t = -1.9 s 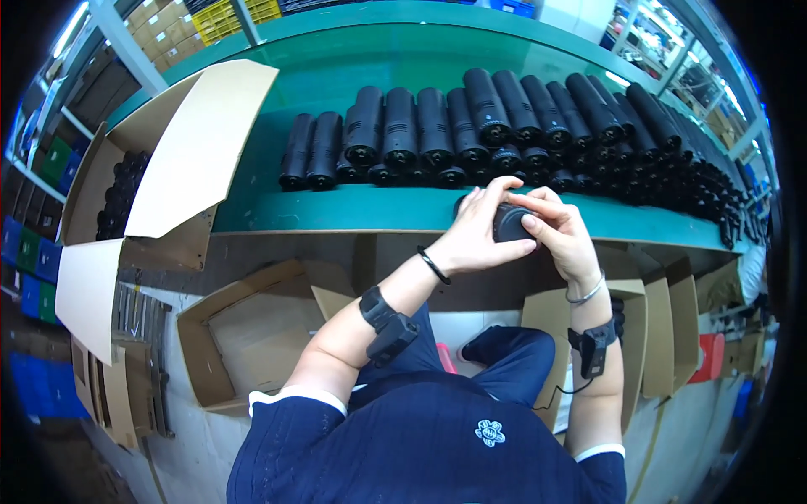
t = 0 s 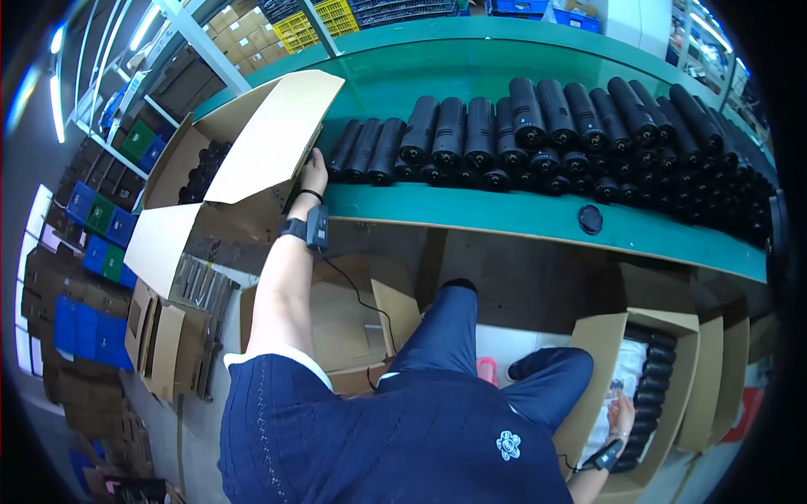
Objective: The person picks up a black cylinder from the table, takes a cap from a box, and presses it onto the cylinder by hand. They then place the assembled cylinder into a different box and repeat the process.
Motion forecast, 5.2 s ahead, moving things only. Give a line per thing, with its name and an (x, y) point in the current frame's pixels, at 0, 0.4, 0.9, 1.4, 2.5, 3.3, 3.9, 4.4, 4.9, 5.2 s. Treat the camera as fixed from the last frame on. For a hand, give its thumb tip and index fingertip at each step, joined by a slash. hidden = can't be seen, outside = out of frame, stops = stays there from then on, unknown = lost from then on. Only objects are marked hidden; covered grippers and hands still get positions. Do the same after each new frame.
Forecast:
black cylinder: (327, 144) (342, 148) stops
black cylinder: (420, 129) (417, 122) (325, 151) (320, 156) hidden hidden hidden hidden hidden hidden
open cardboard box of black caps: (227, 176) (227, 176) (227, 176) (227, 176) (241, 186) (261, 152) stops
black cylinder: hidden hidden hidden hidden hidden hidden hidden (662, 348) (660, 323) (682, 315)
left hand: (317, 147)/(322, 154) (428, 134)/(401, 130) (317, 148)/(302, 145) (320, 161)/(306, 155) (267, 106)/(261, 128) (387, 196)/(366, 164) (408, 167)/(394, 141) (560, 361)/(569, 357) (575, 330)/(578, 327) (587, 331)/(591, 330)
right hand: (622, 390)/(619, 389) (611, 396)/(608, 397) (610, 393)/(607, 391) (605, 382)/(603, 382) (598, 371)/(597, 371) (592, 383)/(590, 383) (581, 424)/(577, 426) (596, 437)/(595, 436) (617, 323)/(613, 334) (627, 346)/(625, 347)

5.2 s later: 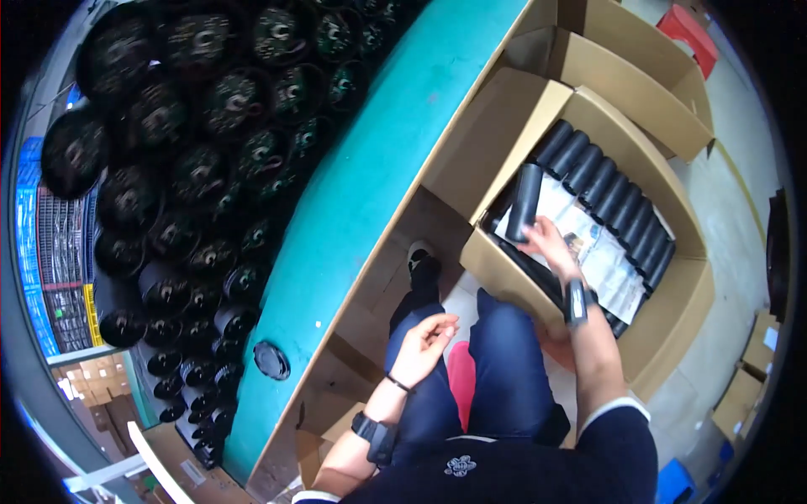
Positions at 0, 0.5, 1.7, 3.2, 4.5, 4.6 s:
black cylinder: (523, 203) outside (205, 487) hidden hidden hidden
black cylinder: (599, 183) (599, 183) (599, 183) (599, 183) (462, 316) (467, 322)
left hand: (451, 331)/(457, 316) (451, 428)/(437, 393) (213, 453)/(198, 427) (235, 465)/(235, 458) (436, 440)/(418, 401) (422, 453)/(410, 429)
right hand: (524, 228)/(526, 220) (491, 419)/(473, 381) (198, 442)/(196, 430) (564, 252)/(564, 253) (499, 393)/(481, 380) (457, 427)/(432, 411)

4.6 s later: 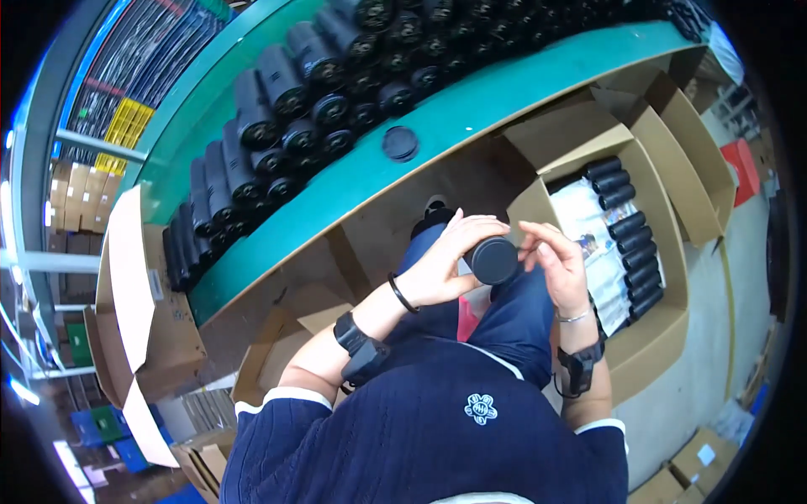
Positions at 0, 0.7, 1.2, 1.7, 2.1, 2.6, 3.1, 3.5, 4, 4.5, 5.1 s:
black cylinder: (488, 261) (375, 180) (367, 157) (403, 151) (208, 237) (185, 201) hidden hidden hidden hidden hidden
black cylinder: (627, 226) (627, 226) (627, 226) (627, 226) (627, 226) (627, 226) (627, 226) (625, 218) (535, 210) (413, 283) (347, 272)
round black cap: hidden hidden hidden hidden hidden hidden hidden hidden (525, 212) (446, 275) (358, 250)
left hand: (487, 280)/(503, 233) (266, 227)/(274, 181) (292, 209)/(273, 164) (354, 218)/(286, 171) (194, 250)/(186, 237) (181, 207)/(176, 209) (423, 251)/(427, 234) (458, 256)/(465, 240) (538, 250)/(533, 192) (450, 298)/(448, 248) (333, 252)/(372, 228)
right hand: (535, 248)/(521, 227) (341, 237)/(321, 185) (291, 174)/(277, 159) (323, 163)/(303, 156) (367, 247)/(347, 230) (523, 221)/(516, 213) (609, 239)/(617, 242) (604, 228)/(617, 239) (525, 268)/(537, 231) (459, 273)/(446, 250) (409, 289)/(400, 222)

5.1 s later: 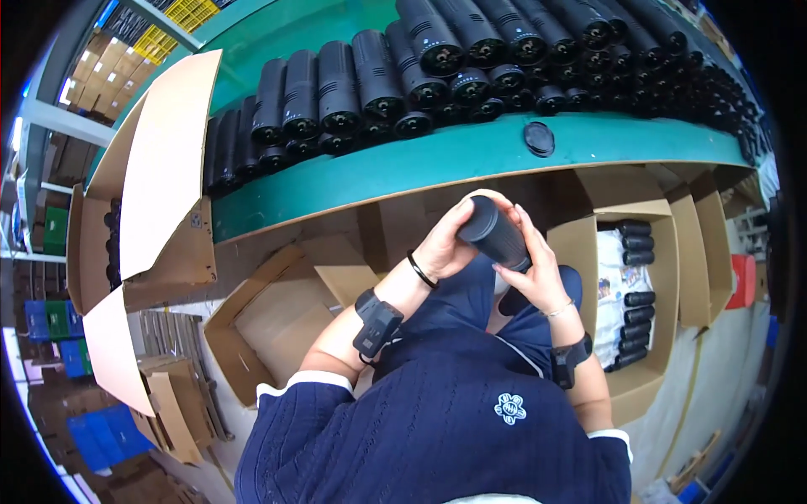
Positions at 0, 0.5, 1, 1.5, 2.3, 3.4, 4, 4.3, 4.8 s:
black cylinder: (496, 236) (486, 237) (440, 168) (432, 148) (459, 189) (482, 241) (407, 249) (385, 246) (398, 141)
round black cap: (475, 218) (451, 219) (443, 150) (430, 113) (483, 177) (505, 238) (117, 168) hidden hidden
left hand: (473, 211)/(507, 202) (439, 203)/(473, 194) (453, 175)/(436, 125) (440, 124)/(436, 96) (488, 212)/(480, 163) (493, 267)/(477, 242) (436, 264)/(421, 221) (413, 262)/(404, 211) (424, 155)/(390, 96)
right hand: (497, 272)/(517, 207) (518, 267)/(508, 222) (477, 155)/(457, 117) (454, 113)/(435, 92) (498, 184)/(471, 149) (501, 252)/(484, 226) (143, 154)/(130, 141) (298, 10)/(289, 11) (541, 147)/(553, 120)

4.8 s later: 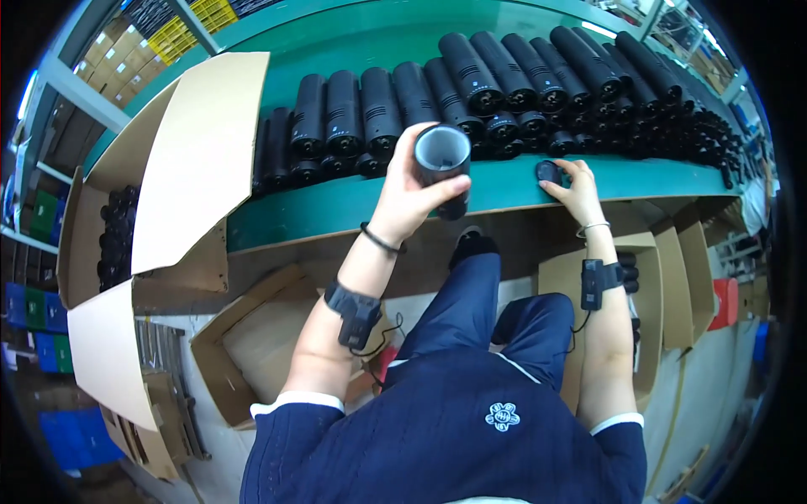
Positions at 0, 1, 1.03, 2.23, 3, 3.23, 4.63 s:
black cylinder: (445, 170) (498, 218) (498, 218) (496, 185) (496, 186) (492, 185) (487, 180)
round black cap: (549, 174) (541, 196) (542, 196) (538, 179) (535, 182) (530, 181) (497, 173)
left hand: (467, 185)/(439, 128) (514, 253)/(529, 202) (515, 255)/(530, 202) (548, 215)/(527, 157) (538, 208)/(522, 161) (539, 208)/(521, 161) (518, 192)/(500, 130)
right hand: (547, 184)/(559, 160) (564, 178)/(524, 168) (564, 178)/(523, 169) (553, 206)/(539, 158) (545, 208)/(533, 160) (543, 209)/(529, 161) (506, 167)/(486, 151)

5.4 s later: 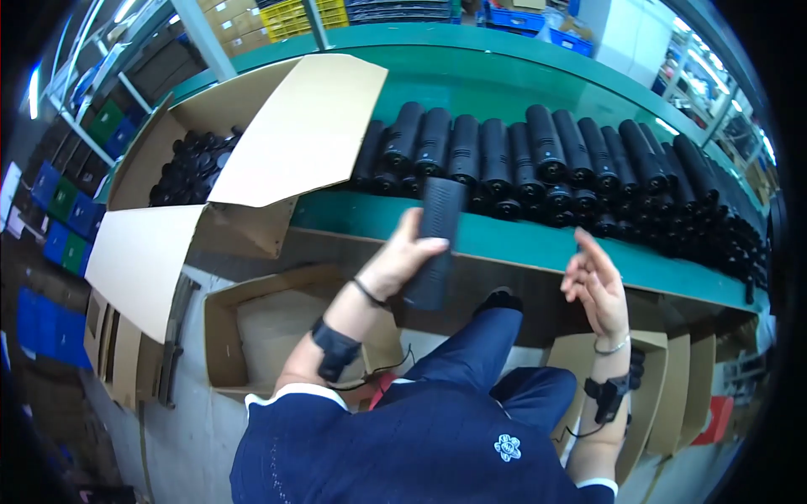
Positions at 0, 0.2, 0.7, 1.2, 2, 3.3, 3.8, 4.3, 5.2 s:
black cylinder: (435, 242) (338, 197) hidden hidden hidden hidden hidden hidden hidden
black cylinder: hidden hidden hidden (618, 419) (627, 381) (539, 229) (548, 216) (554, 221) (526, 214)
left hand: (440, 243)/(432, 208) (322, 173)/(329, 168) (359, 115)/(351, 120) (504, 332)/(508, 330) (572, 349)/(578, 346) (542, 235)/(541, 195) (557, 222)/(549, 196) (561, 245)/(557, 200) (516, 198)/(521, 183)
right hand: (584, 273)/(572, 238) (554, 304)/(544, 282) (588, 356)/(587, 344) (578, 447)/(575, 449) (595, 395)/(614, 395) (563, 216)/(557, 218) (566, 202)/(556, 198) (569, 217)/(559, 205) (534, 240)/(542, 197)

